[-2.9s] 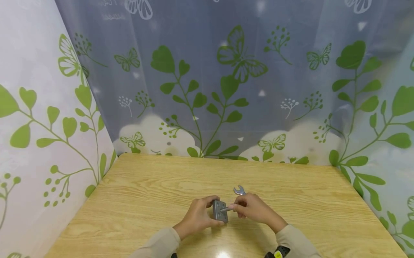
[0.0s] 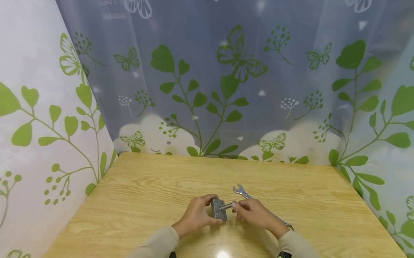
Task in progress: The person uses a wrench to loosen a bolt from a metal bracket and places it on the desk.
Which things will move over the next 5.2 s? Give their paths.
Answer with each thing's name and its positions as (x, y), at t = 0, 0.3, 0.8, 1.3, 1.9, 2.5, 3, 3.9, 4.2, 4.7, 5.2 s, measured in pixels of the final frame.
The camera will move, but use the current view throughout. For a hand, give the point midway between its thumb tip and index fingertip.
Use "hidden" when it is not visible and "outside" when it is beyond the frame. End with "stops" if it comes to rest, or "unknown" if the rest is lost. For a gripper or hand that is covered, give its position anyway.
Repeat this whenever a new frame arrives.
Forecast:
right hand: (232, 205) (230, 201) (230, 200) (232, 198) (230, 199) (231, 197) (230, 200) (231, 197) stops

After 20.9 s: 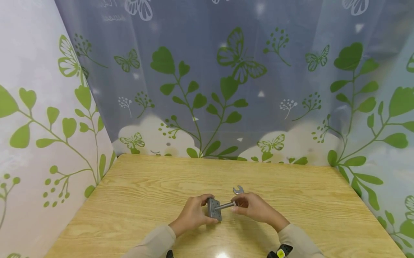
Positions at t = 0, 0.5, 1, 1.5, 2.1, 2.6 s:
square gray metal bracket with holes: (214, 209) (215, 210) (205, 205) (200, 207) stops
long silver bolt: (225, 206) (226, 207) (235, 205) (227, 213) stops
left hand: (216, 205) (217, 205) (207, 200) (200, 203) stops
right hand: (230, 200) (231, 202) (237, 200) (233, 207) (233, 211) (235, 200)

